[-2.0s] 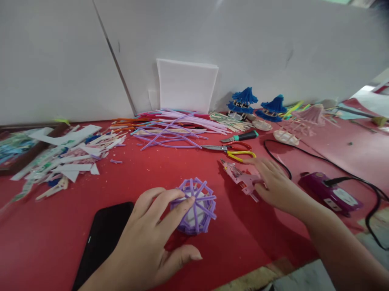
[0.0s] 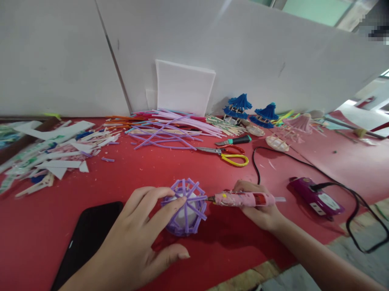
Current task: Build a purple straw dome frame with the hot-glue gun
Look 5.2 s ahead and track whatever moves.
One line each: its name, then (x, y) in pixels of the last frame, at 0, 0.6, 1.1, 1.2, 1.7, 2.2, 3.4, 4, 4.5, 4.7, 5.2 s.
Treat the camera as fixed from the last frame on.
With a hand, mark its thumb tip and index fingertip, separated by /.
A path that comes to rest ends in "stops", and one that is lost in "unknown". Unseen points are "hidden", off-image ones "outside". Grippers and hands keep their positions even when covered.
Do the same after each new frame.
pink hot-glue gun: (244, 199) (244, 198) (252, 200) (253, 202) (252, 206) (242, 183) (233, 173) stops
left hand: (188, 254)/(184, 202) (186, 250)/(184, 202) (195, 269)/(192, 202) (194, 269)/(191, 200) (197, 269)/(193, 200) (197, 285)/(198, 215) (188, 273)/(182, 200) (188, 284)/(186, 201) (191, 284)/(188, 203) (193, 262)/(180, 202) (181, 228)/(176, 195)
right hand: (238, 204)/(243, 205) (237, 203)/(243, 205) (242, 203)/(239, 200) (242, 204)/(237, 200) (244, 209)/(238, 203) (242, 189)/(235, 181) (211, 197)/(204, 201) (214, 200)/(204, 204) (221, 204)/(204, 204) (222, 199)/(204, 192) (218, 195)/(202, 199)

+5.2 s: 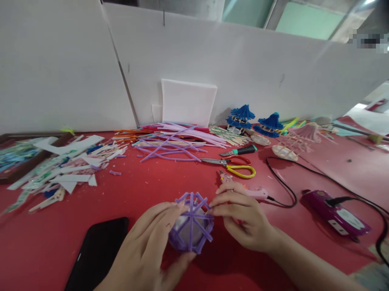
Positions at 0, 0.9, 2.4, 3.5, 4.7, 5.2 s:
purple straw dome frame: (191, 223) (185, 219) (190, 231) (192, 228) (183, 220) (182, 221)
pink hot-glue gun: (243, 189) (243, 189) (243, 189) (231, 189) (243, 219) (243, 217)
left hand: (189, 248)/(183, 212) (188, 245)/(171, 202) (174, 245)/(184, 230) (184, 253)/(197, 227) (186, 262)/(192, 219) (188, 255)/(193, 218)
right hand: (226, 211)/(210, 216) (228, 215)/(209, 197) (210, 221)/(206, 223) (244, 200)/(232, 182) (242, 225)/(241, 222) (241, 222)/(245, 226)

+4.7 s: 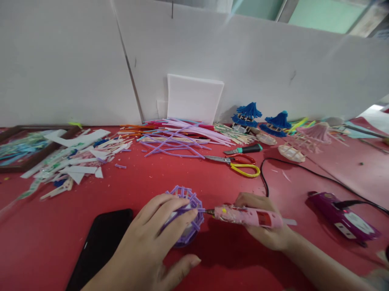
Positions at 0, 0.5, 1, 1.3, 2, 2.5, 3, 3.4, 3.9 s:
right hand: (244, 222)/(243, 219) (243, 219)/(247, 223) (241, 218)/(251, 222) (240, 217)/(250, 221) (239, 218)/(250, 222) (241, 217)/(247, 222) (242, 217)/(249, 222) (244, 217)/(250, 221) (242, 221)/(242, 222)

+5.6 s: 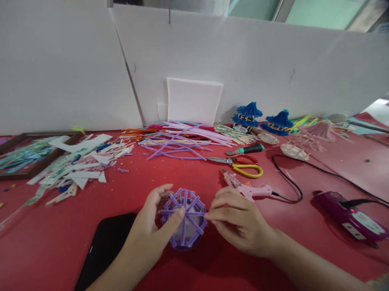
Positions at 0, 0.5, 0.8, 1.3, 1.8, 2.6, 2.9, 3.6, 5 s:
left hand: (180, 205)/(172, 188) (180, 203)/(173, 189) (183, 205)/(175, 189) (170, 200)/(165, 213) (175, 210)/(169, 224) (175, 212)/(169, 225) (176, 213)/(164, 228) (173, 211)/(164, 224) (154, 213)/(157, 209)
right hand: (216, 217)/(205, 221) (221, 220)/(201, 219) (223, 217)/(208, 207) (198, 210)/(210, 224) (200, 209)/(213, 222) (207, 208)/(217, 221) (206, 207)/(217, 219) (208, 199)/(218, 222) (223, 183)/(235, 200)

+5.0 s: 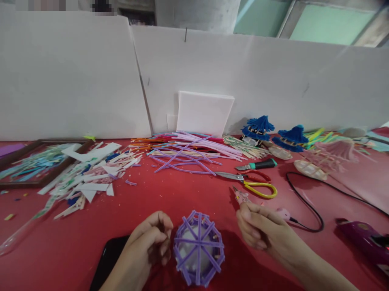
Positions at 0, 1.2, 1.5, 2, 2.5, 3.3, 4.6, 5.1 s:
purple straw dome frame: (199, 248) (201, 248) (206, 249) (207, 249) (209, 246) (194, 244) (185, 236) (184, 228)
pink hot-glue gun: (252, 205) (252, 205) (252, 205) (252, 205) (252, 205) (269, 197) hidden hidden
scissors with yellow and red handles: (248, 181) (248, 181) (248, 181) (248, 181) (248, 181) (248, 181) (246, 180) (253, 200)
left hand: (165, 238)/(168, 232) (209, 251)/(210, 238) (213, 247)/(229, 251) (204, 248)/(221, 249) (203, 246)/(216, 257) (134, 201)/(140, 200) (166, 254)/(169, 205) (175, 248)/(171, 212)
right hand: (241, 211)/(254, 229) (238, 249)/(226, 243) (246, 272)/(226, 259) (242, 278)/(217, 261) (237, 267)/(219, 258) (268, 208)/(260, 199) (263, 186)/(252, 181) (256, 200)/(262, 199)

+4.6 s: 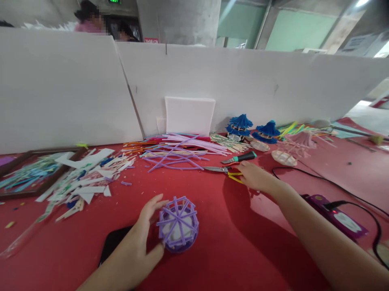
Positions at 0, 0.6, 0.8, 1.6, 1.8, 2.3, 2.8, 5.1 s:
purple straw dome frame: (178, 224) (177, 218) (173, 200) (165, 198) (163, 198) (165, 199) (169, 200) hidden
scissors with yellow and red handles: (230, 172) (233, 187) (227, 192) (218, 200) (216, 201) (216, 203) (219, 198) (215, 207)
left hand: (161, 238)/(161, 198) (168, 231)/(164, 203) (169, 215)/(161, 183) unknown
right hand: (244, 175)/(235, 172) (237, 188)/(242, 186) (228, 194)/(234, 194) (218, 216)/(237, 212) (216, 219)/(235, 214) (213, 221)/(234, 213) (214, 210)/(235, 211) (212, 222)/(227, 226)

